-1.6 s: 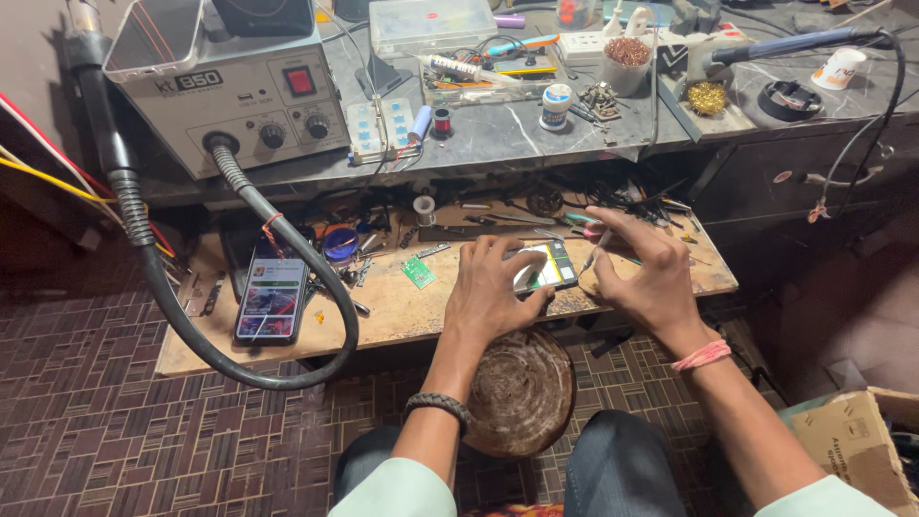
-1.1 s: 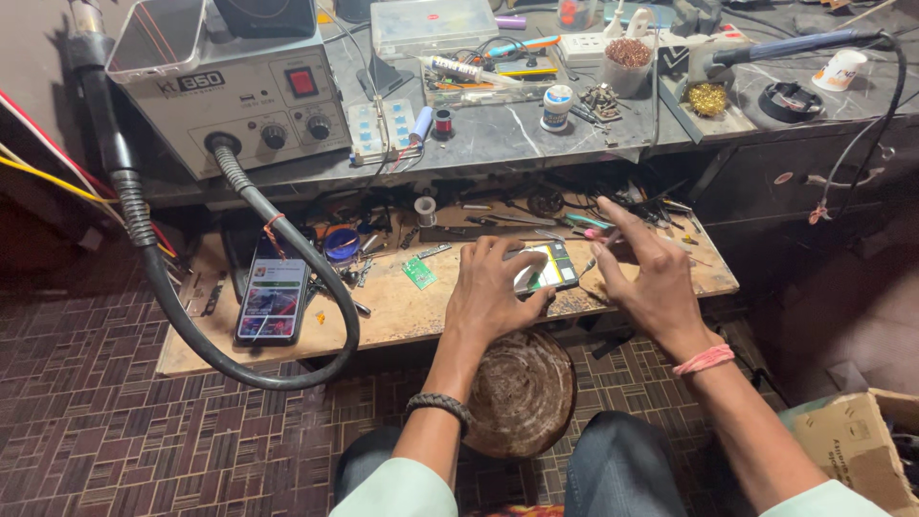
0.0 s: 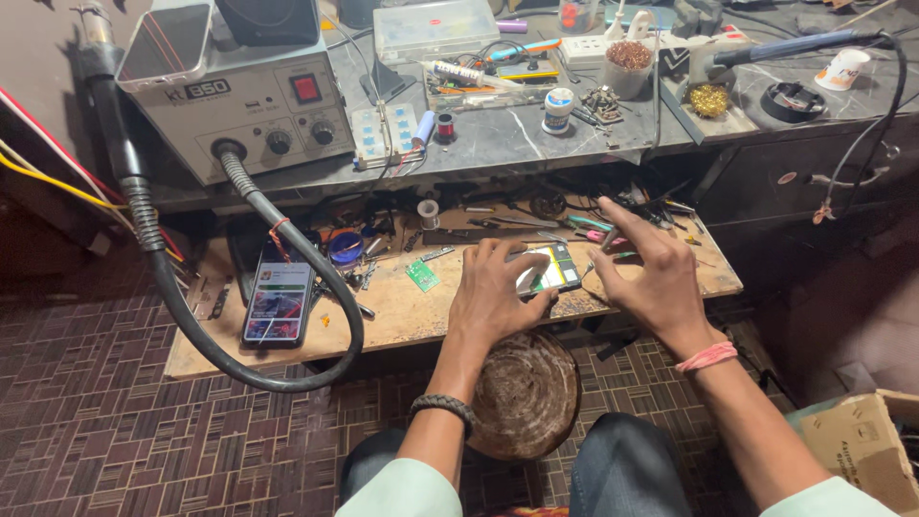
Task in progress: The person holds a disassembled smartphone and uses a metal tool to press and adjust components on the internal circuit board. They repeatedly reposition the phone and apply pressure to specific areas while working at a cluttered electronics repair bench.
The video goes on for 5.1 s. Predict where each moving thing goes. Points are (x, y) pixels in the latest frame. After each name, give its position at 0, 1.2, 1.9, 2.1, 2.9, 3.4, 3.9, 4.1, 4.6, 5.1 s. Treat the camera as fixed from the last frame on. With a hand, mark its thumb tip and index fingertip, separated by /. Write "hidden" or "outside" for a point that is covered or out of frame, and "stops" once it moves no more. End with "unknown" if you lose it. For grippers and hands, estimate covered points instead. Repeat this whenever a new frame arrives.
right hand: (594, 253)/(601, 197) (603, 255)/(594, 202) (586, 257)/(584, 210) (592, 258)/(593, 200) (590, 260)/(594, 212) (601, 267)/(595, 209) (587, 261)/(591, 218) (589, 261)/(605, 198) (597, 268)/(587, 210) (585, 260)/(590, 216)

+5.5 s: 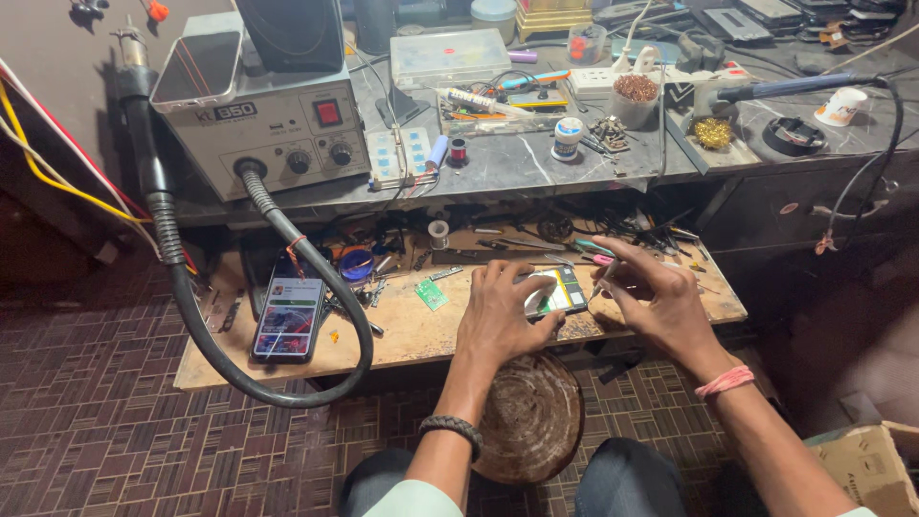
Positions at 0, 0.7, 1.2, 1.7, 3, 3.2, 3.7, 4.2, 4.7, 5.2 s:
slim metal screwdriver: (605, 277) (604, 278) (689, 283) (603, 290) (611, 286) stops
metal tweezers: (674, 267) (674, 267) (674, 267) (674, 267) (658, 241) (659, 237) (658, 268) (679, 270) (703, 282) (699, 277)
left hand: (557, 317)/(549, 284) (558, 318)/(549, 285) (559, 308)/(547, 276) (543, 289)/(530, 273) (550, 294)/(532, 273) (549, 294)/(531, 273) (548, 295)/(530, 275) (536, 292)/(530, 274) stops
right hand: (605, 286)/(596, 236) (592, 288)/(592, 239) (685, 272)/(702, 248) (593, 296)/(604, 284) (667, 255)/(668, 247) (675, 253)/(683, 241) (643, 274)/(653, 259) (632, 275)/(628, 273) (657, 279)/(656, 275) (652, 275)/(654, 273)

